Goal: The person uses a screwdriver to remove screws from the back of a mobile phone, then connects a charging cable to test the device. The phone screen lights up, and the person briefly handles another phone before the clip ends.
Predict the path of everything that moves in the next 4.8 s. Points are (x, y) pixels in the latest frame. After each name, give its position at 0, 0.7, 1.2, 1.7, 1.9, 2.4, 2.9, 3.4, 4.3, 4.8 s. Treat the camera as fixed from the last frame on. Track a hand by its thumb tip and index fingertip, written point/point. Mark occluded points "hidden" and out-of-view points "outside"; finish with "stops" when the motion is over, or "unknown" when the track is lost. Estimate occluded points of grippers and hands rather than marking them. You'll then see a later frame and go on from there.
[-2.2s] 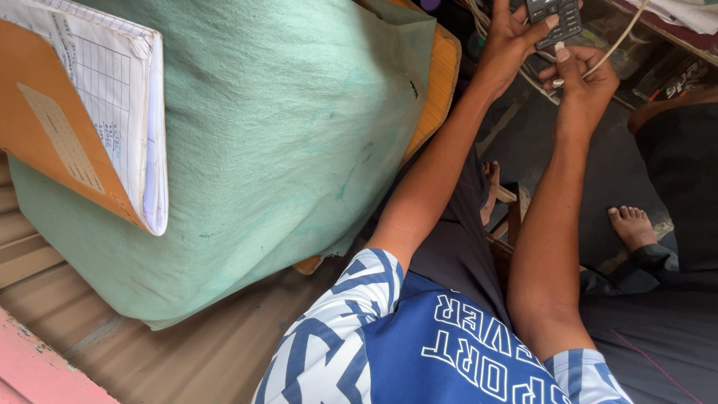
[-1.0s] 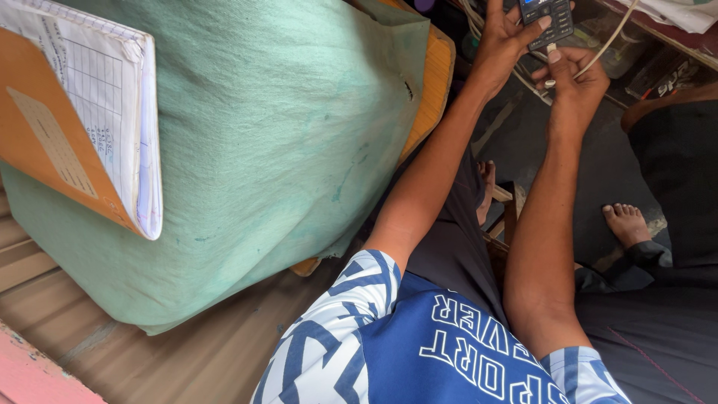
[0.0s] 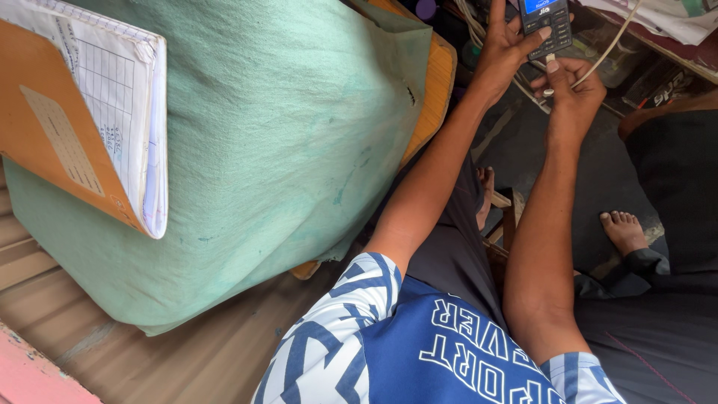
white charging cable: (598, 63) (598, 63) (598, 62) (597, 62) (596, 64) (599, 65) (598, 63) (591, 61) (579, 63) (581, 64)
right hand: (552, 37)/(550, 43) (550, 39)/(547, 44) (551, 39)/(547, 45) (550, 37)/(547, 42) (550, 37)/(547, 42) (553, 38)/(550, 42) (552, 37)/(549, 41) (548, 36)/(554, 34) (555, 42)/(565, 51) (567, 42)/(572, 40)

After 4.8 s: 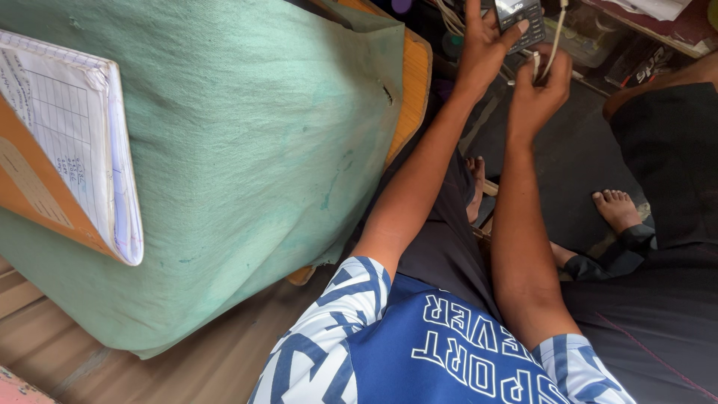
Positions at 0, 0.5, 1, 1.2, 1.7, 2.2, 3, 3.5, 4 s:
black keypad phone: (519, 20) (518, 21) (530, 34) (620, 77) outside outside (607, 172) (594, 164) (577, 172)
white charging cable: (554, 50) (578, 56) outside stops
red and white phone battery: hidden hidden (534, 35) (609, 95) outside outside (600, 182) (588, 172) (568, 184)
left hand: (537, 7)/outside (536, 10)/outside (547, 22)/outside (590, 60)/(652, 80) outside outside (602, 146)/(656, 121) (573, 144)/(627, 117) (573, 165)/(607, 146)
right hand: (536, 31)/(540, 29) (573, 43)/(580, 25) (622, 44)/(622, 29) outside outside outside outside unknown

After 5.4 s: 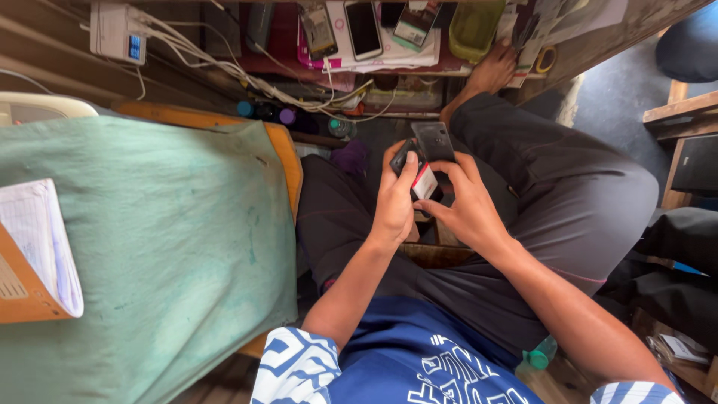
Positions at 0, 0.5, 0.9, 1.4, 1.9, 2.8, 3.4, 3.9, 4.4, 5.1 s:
black keypad phone: (415, 173) (399, 189) (394, 182) (418, 156) (412, 152) (423, 154) (440, 138) (437, 132) (538, 56) (565, 109)
red and white phone battery: (424, 182) hidden hidden hidden hidden outside outside outside hidden hidden
dark phone back cover: (433, 143) (429, 147) (426, 150) (422, 155) (415, 151) hidden hidden hidden hidden hidden
left hand: (409, 156)/(413, 145) (374, 152)/(393, 147) (375, 150)/(384, 131) (404, 132)/(398, 100) (396, 126)/(396, 109) (401, 126)/(411, 105) outside outside (293, 55)/outside (316, 70)/outside

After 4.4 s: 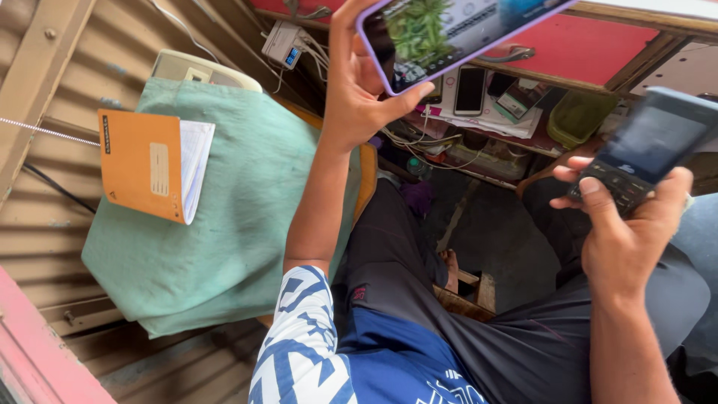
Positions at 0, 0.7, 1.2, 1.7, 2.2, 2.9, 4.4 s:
black keypad phone: (644, 151) (661, 207) (656, 207) (653, 209) (656, 210) (655, 210) (552, 206)
smartphone in purple case: (462, 27) (490, 34) (495, 40) (494, 45) (498, 50) (498, 53) (568, 103)
left hand: (426, 93)/(376, 9) (439, 109)/(399, 16) (444, 112)/(409, 21) (444, 115)/(411, 23) (448, 118)/(414, 29) (447, 121)/(417, 32) (511, 166)/(505, 92)
right hand: (589, 181)/(631, 173) (595, 183)/(634, 175) (592, 182)/(619, 163) (591, 181)/(612, 169) (593, 181)/(613, 167) (595, 182)/(614, 169) (546, 208)/(607, 136)

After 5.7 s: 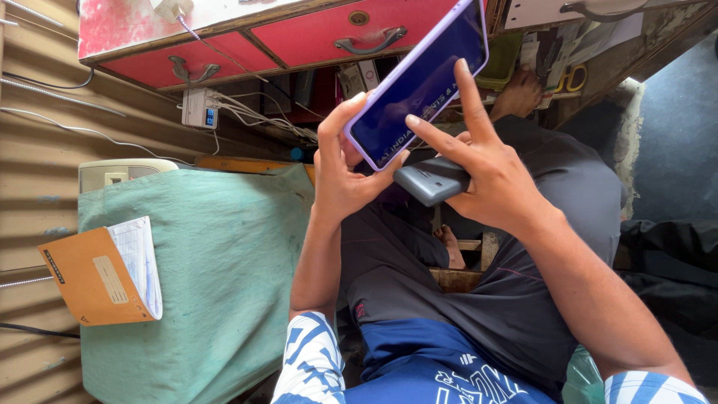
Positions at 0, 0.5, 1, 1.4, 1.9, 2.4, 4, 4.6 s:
black keypad phone: (435, 180) (436, 179) (438, 179) (490, 163) (482, 160) (462, 162) (460, 152) (468, 159)
dark phone back cover: (435, 181) (436, 180) (438, 180) (491, 164) (482, 162) (461, 163) hidden hidden
smartphone in purple case: (418, 85) (416, 86) (414, 86) (386, 72) outside hidden hidden hidden
right hand: (445, 182)/(410, 121) (445, 181)/(417, 113) (445, 177)/(422, 111) (469, 153)/(473, 103) (467, 156)/(463, 110) (460, 167)/(461, 123) outside (489, 165)/(485, 126)

